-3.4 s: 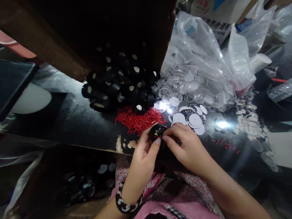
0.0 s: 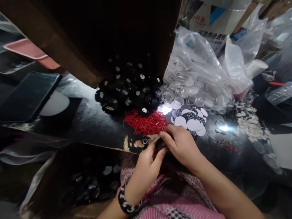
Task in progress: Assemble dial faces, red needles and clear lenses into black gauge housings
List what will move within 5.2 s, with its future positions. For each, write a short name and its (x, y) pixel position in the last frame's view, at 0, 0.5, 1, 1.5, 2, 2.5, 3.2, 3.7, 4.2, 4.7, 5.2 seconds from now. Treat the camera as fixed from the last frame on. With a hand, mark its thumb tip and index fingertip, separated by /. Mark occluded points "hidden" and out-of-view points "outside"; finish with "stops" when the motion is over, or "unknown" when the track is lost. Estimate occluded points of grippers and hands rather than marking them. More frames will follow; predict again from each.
black gauge housing: (160, 145) (153, 157) hidden hidden hidden hidden hidden hidden hidden hidden hidden
black gauge housing: (110, 108) (110, 108) (110, 108) (107, 122) (154, 137) (162, 138) (152, 144) (151, 136) (153, 134) (159, 136) (157, 135)
black printed dial face: hidden (178, 131) (178, 131) (182, 129) (174, 134) (164, 137) (152, 145) (151, 136) (153, 133) (159, 135) (158, 135)
clear round lens: (161, 144) (154, 155) hidden hidden hidden hidden hidden hidden hidden hidden hidden
left hand: (167, 147)/(167, 136) (150, 163)/(152, 149) (110, 118)/(105, 105) (114, 122)/(102, 118) (145, 134)/(153, 130) (160, 141)/(160, 132) (154, 146)/(151, 138) (152, 137)/(153, 131) (154, 137)/(151, 126) (161, 141)/(158, 135) (160, 142)/(158, 131)
right hand: (162, 129)/(166, 140) (155, 139)/(156, 147) (150, 183)/(135, 184) (182, 129)/(181, 126) (176, 133)/(173, 126) (167, 134)/(169, 134) (167, 135)/(167, 136) (166, 135)/(166, 138) (164, 139)/(163, 142) (165, 140)/(166, 144) (165, 142)/(165, 143)

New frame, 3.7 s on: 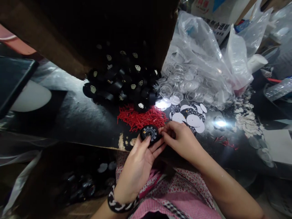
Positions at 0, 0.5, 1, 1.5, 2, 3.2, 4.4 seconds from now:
black gauge housing: (149, 134) (152, 132) (158, 134) (157, 134) (164, 134) (165, 137) hidden
black printed dial face: (150, 134) (152, 131) (159, 134) (158, 133) (166, 135) hidden hidden
left hand: (150, 135)/(152, 128) (153, 135)/(149, 123) (160, 139)/(157, 132) (159, 140)/(157, 128) (161, 137)/(159, 128) (169, 139)/(168, 127) (148, 118)/(141, 101)
right hand: (165, 133)/(165, 136) (164, 137)/(163, 140) (165, 138)/(166, 143) (164, 140)/(164, 141) (170, 131)/(168, 133) (166, 120)/(168, 130) (164, 132)/(159, 133)

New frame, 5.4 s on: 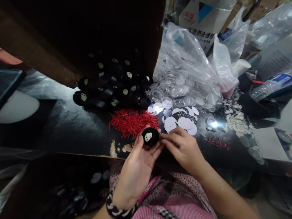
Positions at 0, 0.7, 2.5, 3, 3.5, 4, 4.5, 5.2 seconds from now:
black gauge housing: (150, 137) (156, 141) (136, 143) (150, 138) (140, 140) (131, 141) (140, 140) (151, 140)
black printed dial face: (162, 137) (157, 143) (135, 143) (150, 138) (140, 140) (131, 141) (139, 140) (152, 140)
left hand: (141, 134)/(150, 127) (154, 142)/(156, 133) (135, 143)/(133, 131) (151, 142)/(150, 132) unknown
right hand: (167, 137)/(163, 132) (160, 139)/(162, 141) (156, 141)/(156, 144) (157, 141)/(156, 145) (212, 143)/(212, 147) (155, 134)/(156, 135) (156, 141)/(157, 142) (158, 143)/(157, 147)

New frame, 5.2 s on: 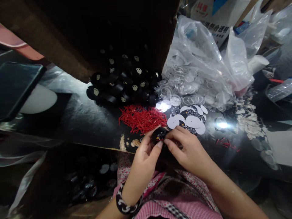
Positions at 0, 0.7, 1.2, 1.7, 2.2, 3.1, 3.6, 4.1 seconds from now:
black gauge housing: (160, 136) (161, 136) (162, 135) (163, 133) (168, 137) hidden hidden hidden
black gauge housing: hidden hidden hidden hidden hidden hidden (107, 106) (154, 133)
black printed dial face: (161, 136) (162, 136) (163, 135) (163, 133) (168, 137) hidden hidden hidden
black printed dial face: hidden hidden hidden hidden hidden hidden (173, 123) (165, 131)
red gauge needle: (162, 139) (162, 137) (163, 134) (163, 132) hidden hidden hidden hidden
clear round lens: hidden hidden hidden (192, 100) (168, 136) hidden hidden hidden
left hand: (162, 140)/(161, 130) (162, 143)/(161, 130) (161, 137)/(161, 129) (157, 132)/(160, 127) (168, 138)/(169, 127) (84, 156)/(86, 139) (109, 113)/(106, 104) (147, 129)/(154, 123)
right hand: (167, 139)/(166, 143) (167, 144)/(168, 149) (168, 136)/(167, 138) (190, 101)/(188, 101) (170, 123)/(168, 129) (154, 141)/(152, 146) (176, 130)/(176, 117) (167, 138)/(163, 126)

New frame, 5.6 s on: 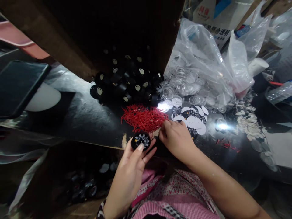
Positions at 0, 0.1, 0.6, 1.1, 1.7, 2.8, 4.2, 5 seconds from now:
black gauge housing: (141, 142) (144, 139) (149, 139) (159, 136) (160, 139) (163, 132) hidden hidden
black printed dial face: (142, 141) (144, 139) (149, 139) (160, 135) (162, 139) (164, 132) hidden hidden
red gauge needle: hidden hidden (161, 139) (162, 140) (163, 141) (163, 132) hidden hidden
left hand: (144, 141)/(144, 132) (146, 139)/(147, 131) (149, 139)/(151, 130) (161, 140)/(159, 131) (160, 143)/(161, 133) (158, 132)/(162, 127) (107, 107)/(106, 95) (138, 134)/(148, 130)
right hand: (162, 130)/(162, 131) (162, 132)/(162, 134) (163, 138)/(164, 140) (166, 138)/(167, 142) (166, 143)/(171, 151) (194, 106)/(189, 102) (159, 143)/(159, 150) (181, 128)/(180, 121)

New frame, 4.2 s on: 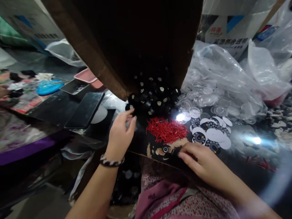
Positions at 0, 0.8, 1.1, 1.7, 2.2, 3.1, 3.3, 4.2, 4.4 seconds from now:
black gauge housing: hidden (167, 148) (174, 149) (181, 146) (185, 150) (155, 152) (165, 149) (177, 148) (176, 150)
black printed dial face: hidden (202, 138) (199, 144) (190, 149) (186, 152) (156, 152) (165, 148) (178, 147) hidden
red gauge needle: hidden hidden hidden hidden hidden hidden (175, 146) (180, 151) hidden
left hand: (137, 121)/(136, 112) (160, 144)/(168, 140) (165, 143)/(176, 140) (176, 145)/(177, 137) (182, 151)/(184, 142) (156, 153)/(156, 144) (164, 150)/(167, 143) (179, 151)/(177, 145) (181, 154)/(177, 148)
right hand: (179, 153)/(179, 160) (200, 140)/(198, 132) (202, 139)/(197, 138) (195, 144)/(189, 141) (190, 147)/(190, 147) (172, 142)/(174, 143) (176, 147)/(177, 148) (184, 151)/(185, 156) (184, 154)/(187, 161)

